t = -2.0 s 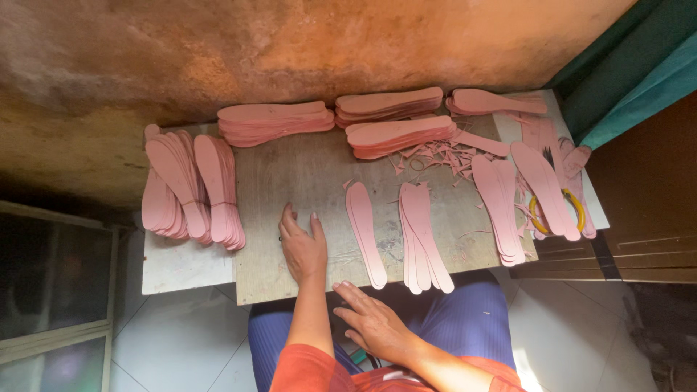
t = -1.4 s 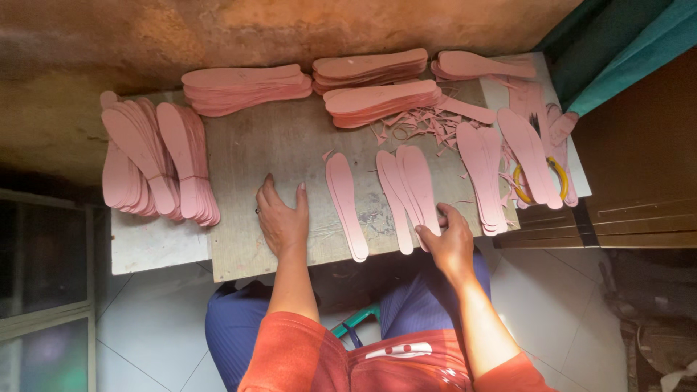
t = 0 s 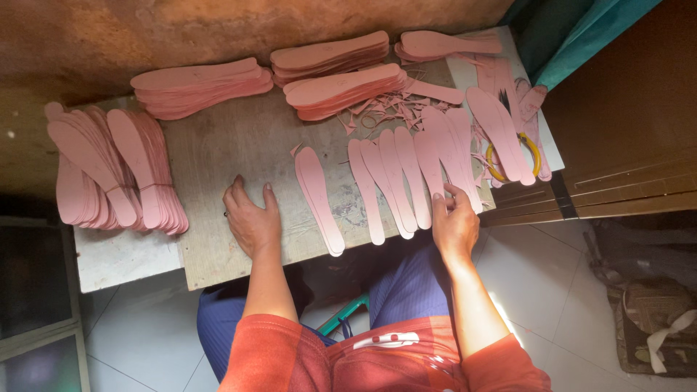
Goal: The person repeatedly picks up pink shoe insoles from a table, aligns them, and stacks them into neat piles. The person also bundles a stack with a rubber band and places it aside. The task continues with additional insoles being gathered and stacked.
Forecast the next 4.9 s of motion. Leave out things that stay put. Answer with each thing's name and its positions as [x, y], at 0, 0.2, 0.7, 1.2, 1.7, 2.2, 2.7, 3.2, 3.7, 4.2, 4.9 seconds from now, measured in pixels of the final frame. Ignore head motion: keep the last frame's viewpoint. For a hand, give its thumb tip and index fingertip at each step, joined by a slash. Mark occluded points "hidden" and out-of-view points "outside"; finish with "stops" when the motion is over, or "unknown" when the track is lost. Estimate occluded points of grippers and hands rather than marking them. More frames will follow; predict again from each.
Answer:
fanned bunch of pink insoles: [401, 182] [395, 180] [397, 178] [399, 182] [396, 183] [383, 184] [375, 185] [384, 173] [369, 185] stops
single pink insole: hidden hidden [386, 173] [286, 207] [294, 204] [282, 199] [285, 198] [284, 199] [277, 196] [310, 189] hidden
left hand: [269, 187]/[239, 177] [269, 187]/[238, 177] [269, 188]/[240, 177] [267, 188]/[240, 177] [297, 197]/[260, 174] [283, 190]/[266, 178] [291, 191]/[267, 176] [291, 192]/[269, 177] [270, 186]/[257, 172] [305, 177]/[286, 162] [319, 193]/[294, 172]
right hand: [437, 197]/[447, 187] [405, 211]/[416, 201] [406, 211]/[407, 205] [337, 244]/[344, 223] [430, 239]/[412, 211] [416, 234]/[403, 215] [406, 244]/[391, 215] [407, 228]/[400, 205] [356, 263]/[354, 246] [351, 287]/[346, 275] [389, 189]/[399, 166]

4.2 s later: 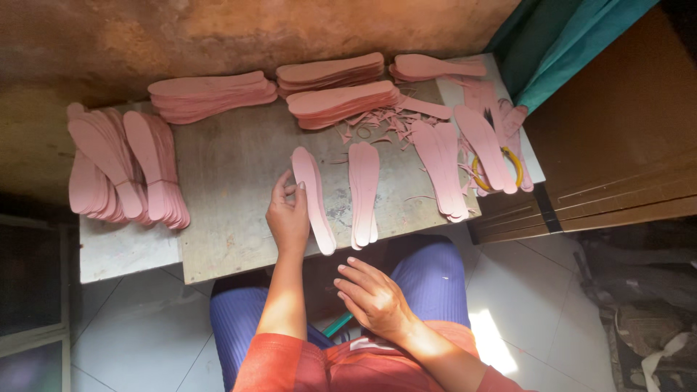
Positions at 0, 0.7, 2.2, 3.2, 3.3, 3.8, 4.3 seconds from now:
left hand: [304, 188]/[287, 173] [317, 204]/[293, 183] [316, 209]/[298, 192] [322, 210]/[304, 194] unknown
right hand: [344, 295]/[340, 282] [383, 201]/[393, 180] [472, 187]/[484, 191] [494, 176]/[507, 177] [474, 177]/[504, 171] [428, 163]/[443, 149] [385, 146]/[385, 136]

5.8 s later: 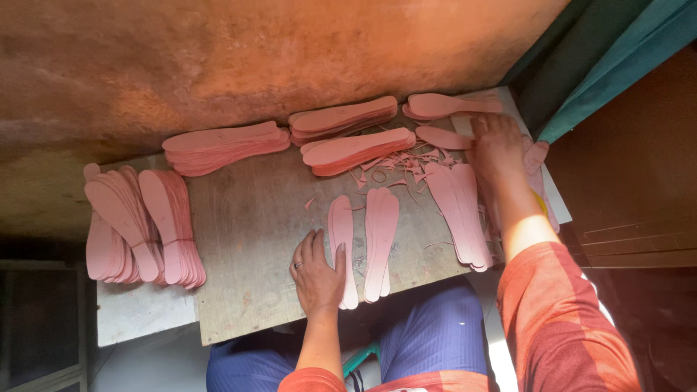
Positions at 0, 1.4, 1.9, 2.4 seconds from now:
thick stack of pink insoles: [357, 150] [361, 153] [341, 160] [305, 245]
left hand: [343, 249]/[319, 230] [353, 250]/[341, 235] [356, 243]/[326, 220] [336, 269]/[241, 247]
right hand: [471, 143]/[472, 120] [402, 160]/[390, 144] [384, 186]/[392, 167] [302, 277]/[302, 252]

